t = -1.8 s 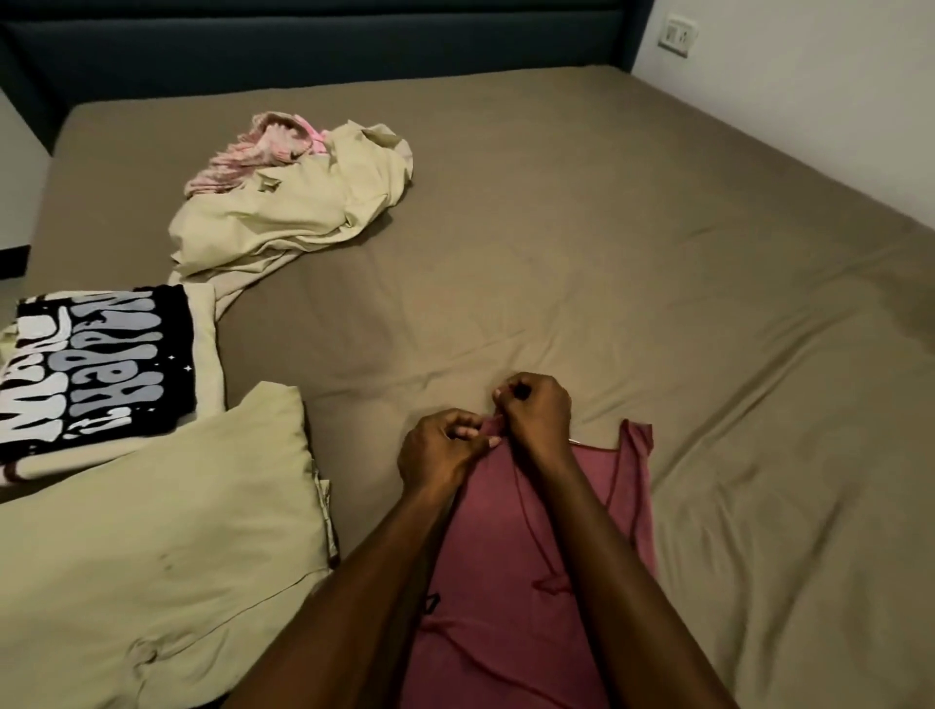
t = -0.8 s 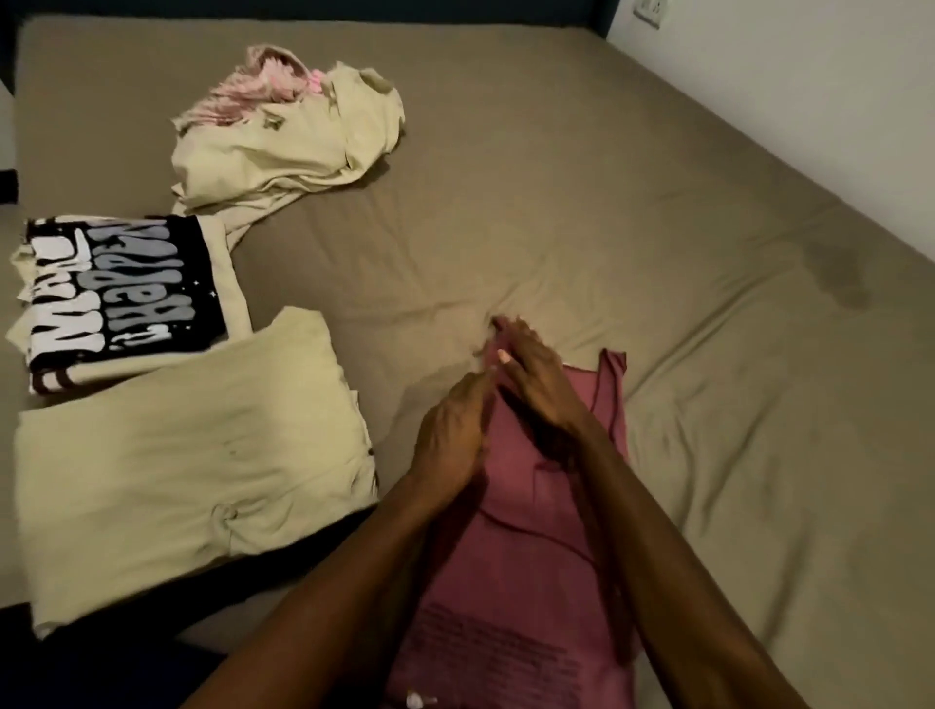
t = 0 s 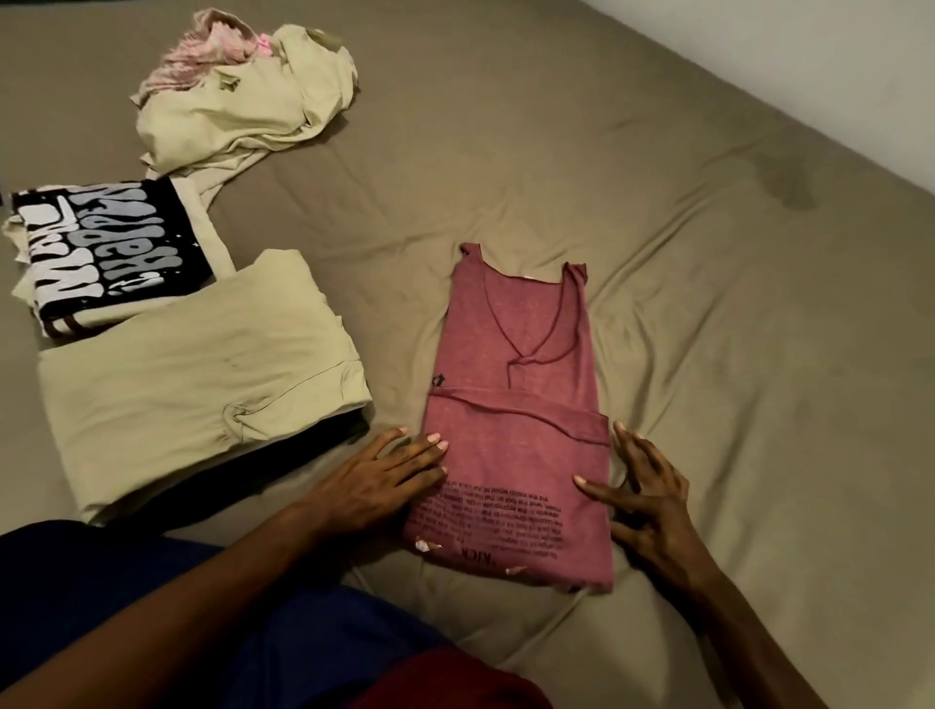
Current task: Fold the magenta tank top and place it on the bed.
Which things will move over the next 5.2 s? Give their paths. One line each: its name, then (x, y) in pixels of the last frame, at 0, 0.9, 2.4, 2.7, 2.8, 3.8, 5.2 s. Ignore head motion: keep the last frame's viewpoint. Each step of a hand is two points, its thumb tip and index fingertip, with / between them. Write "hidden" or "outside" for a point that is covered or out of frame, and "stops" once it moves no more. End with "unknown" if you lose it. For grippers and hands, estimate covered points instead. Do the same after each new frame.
magenta tank top: (514, 431) (534, 340) (517, 290) (511, 319) (512, 321) (184, 218) (74, 204)
left hand: (412, 484)/(438, 462) (452, 368)/(461, 362) (466, 302)/(447, 315) (462, 319)/(433, 328) (460, 308)/(437, 324) (166, 197)/(179, 198) (109, 217)/(80, 205)
right hand: (592, 509)/(581, 472) (616, 375)/(608, 415) (581, 332)/(588, 341) (577, 345)/(594, 362) (579, 332)/(588, 352) (321, 235)/(309, 224) (120, 224)/(142, 205)

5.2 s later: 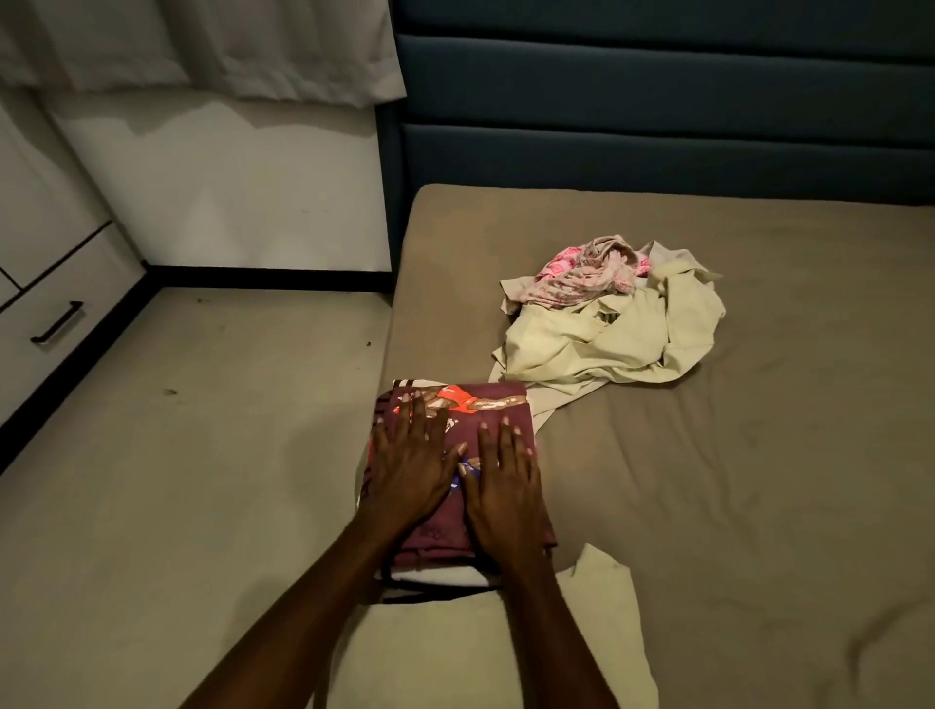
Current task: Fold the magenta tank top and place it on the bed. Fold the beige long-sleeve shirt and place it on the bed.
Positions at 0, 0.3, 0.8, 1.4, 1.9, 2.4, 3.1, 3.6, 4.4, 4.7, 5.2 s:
magenta tank top: (456, 471) (460, 473) (453, 474) (470, 446) stops
beige long-sleeve shirt: (614, 333) (614, 333) (615, 331) (650, 404) (690, 441) outside outside outside outside outside outside
left hand: (461, 445)/(439, 410) (462, 447)/(441, 414) (519, 424)/(516, 390) (688, 465)/(633, 416) (781, 571)/(785, 577) outside unknown
right hand: (468, 461)/(488, 431) (474, 463)/(489, 428) (557, 368)/(557, 346) (674, 546)/(689, 564) (819, 644)/(803, 628) outside unknown

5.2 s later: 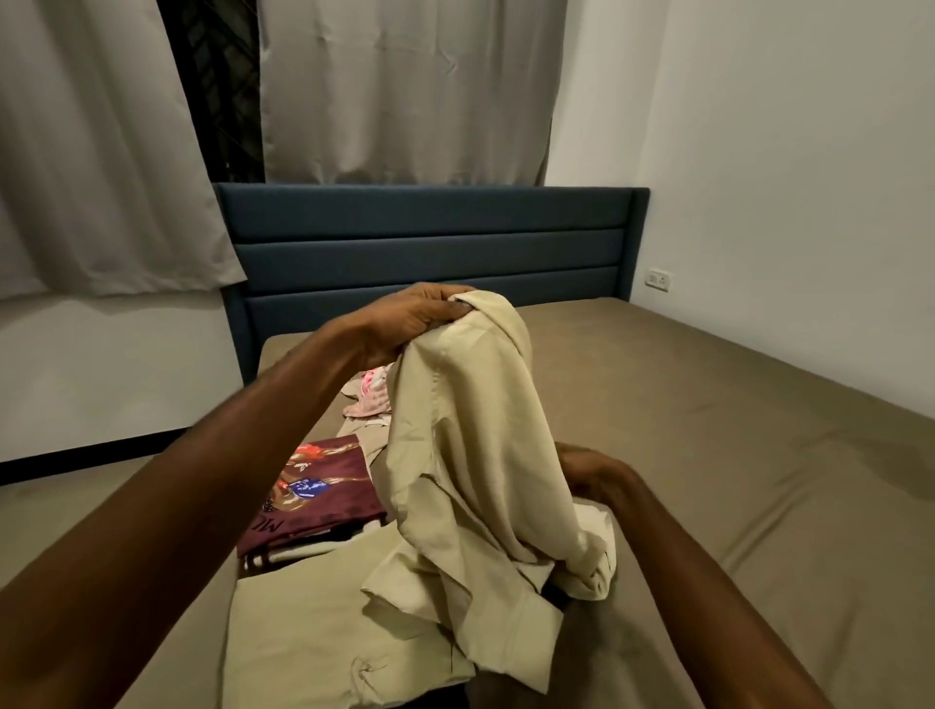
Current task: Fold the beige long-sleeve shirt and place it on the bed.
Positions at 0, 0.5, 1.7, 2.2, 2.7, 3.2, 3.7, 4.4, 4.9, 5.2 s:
beige long-sleeve shirt: (482, 475) (632, 337) (635, 503) (635, 536) (636, 525) (634, 527) (622, 530) stops
left hand: (465, 310)/(486, 308) (536, 129)/(562, 127) (599, 491)/(580, 468) (581, 579)/(568, 582) (527, 560)/(530, 571) (536, 569)/(533, 582) (515, 565)/(513, 581) (500, 567)/(500, 570) (493, 570)/(492, 572) unknown
right hand: (549, 484)/(538, 482) (860, 197)/(892, 180) (655, 513)/(675, 507) (759, 616)/(771, 641) (857, 590)/(817, 574) (869, 650)/(862, 647) (746, 683)/(753, 624) (855, 680)/(835, 640) (838, 647)/(846, 650) outside/(829, 669)

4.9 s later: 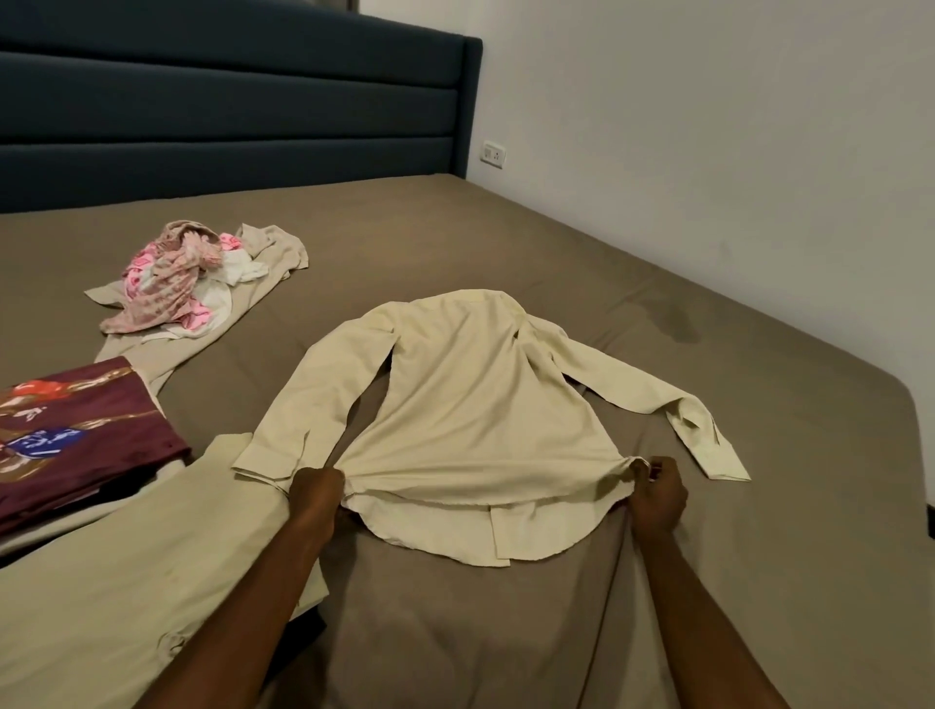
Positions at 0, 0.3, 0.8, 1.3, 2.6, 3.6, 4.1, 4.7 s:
beige long-sleeve shirt: (470, 409) (474, 412) (478, 415) (484, 422) (501, 487) (508, 506) (511, 494) (488, 435)
right hand: (635, 469)/(640, 470) (626, 520)/(629, 487) (652, 497)/(644, 476) (662, 512)/(662, 489) (719, 583)/(709, 558) (678, 568)/(674, 559) (606, 479)/(609, 464) (599, 382)/(602, 383)

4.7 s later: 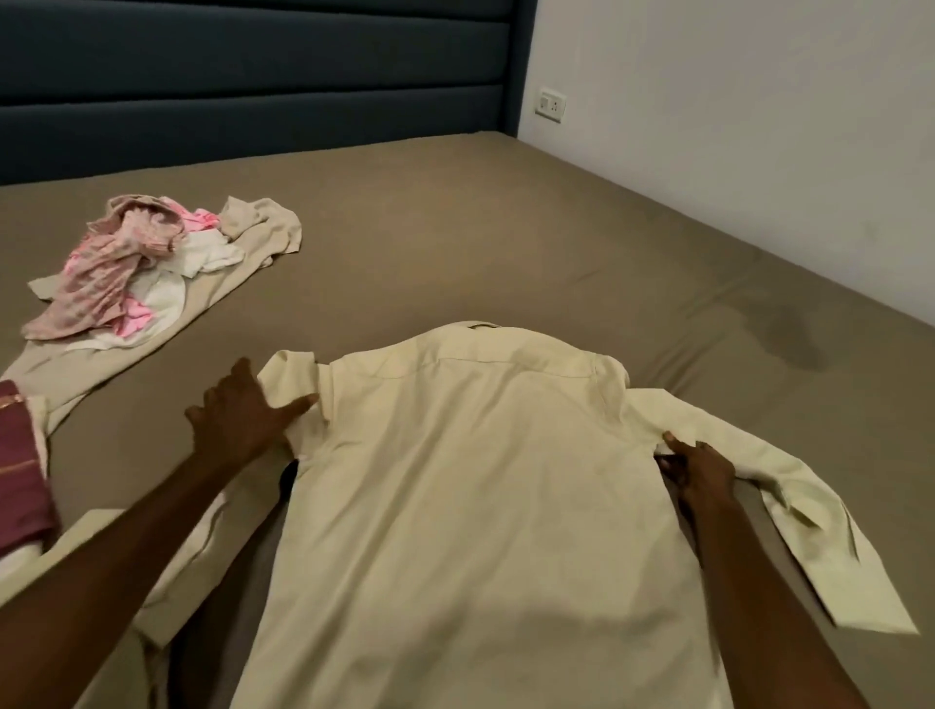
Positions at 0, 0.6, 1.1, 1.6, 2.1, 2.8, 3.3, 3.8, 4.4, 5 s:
beige long-sleeve shirt: (482, 526) (481, 516) (503, 505) (518, 486) (500, 499) (476, 580) (463, 630) (453, 656) (450, 689) (466, 683)
left hand: (315, 400)/(245, 369) (342, 365)/(325, 336) (432, 344)/(419, 331) (593, 354)/(585, 348) (582, 372)/(577, 354) outside/(391, 637) outside/(352, 690) outside outside outside
right hand: (666, 438)/(672, 439) (680, 427)/(684, 447) (669, 432)/(682, 443) (695, 431)/(693, 449) (680, 441)/(708, 432) (575, 557)/(634, 532) (647, 694)/(718, 663) outside outside outside/(468, 698)

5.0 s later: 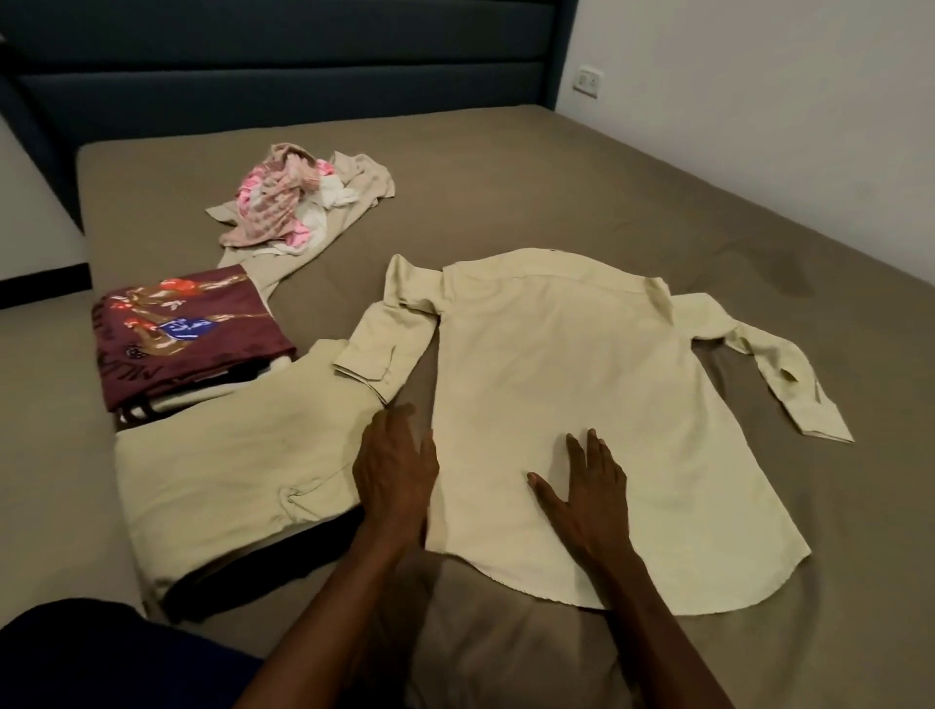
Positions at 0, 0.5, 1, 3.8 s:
beige long-sleeve shirt: (577, 417) (575, 398) (568, 385) (625, 415)
left hand: (424, 438)/(409, 417) (364, 359)/(339, 351) (358, 336)/(346, 325) (554, 534)/(529, 527)
right hand: (535, 471)/(573, 435) (449, 402)/(469, 386) (450, 407)/(468, 385) (682, 420)/(669, 420)

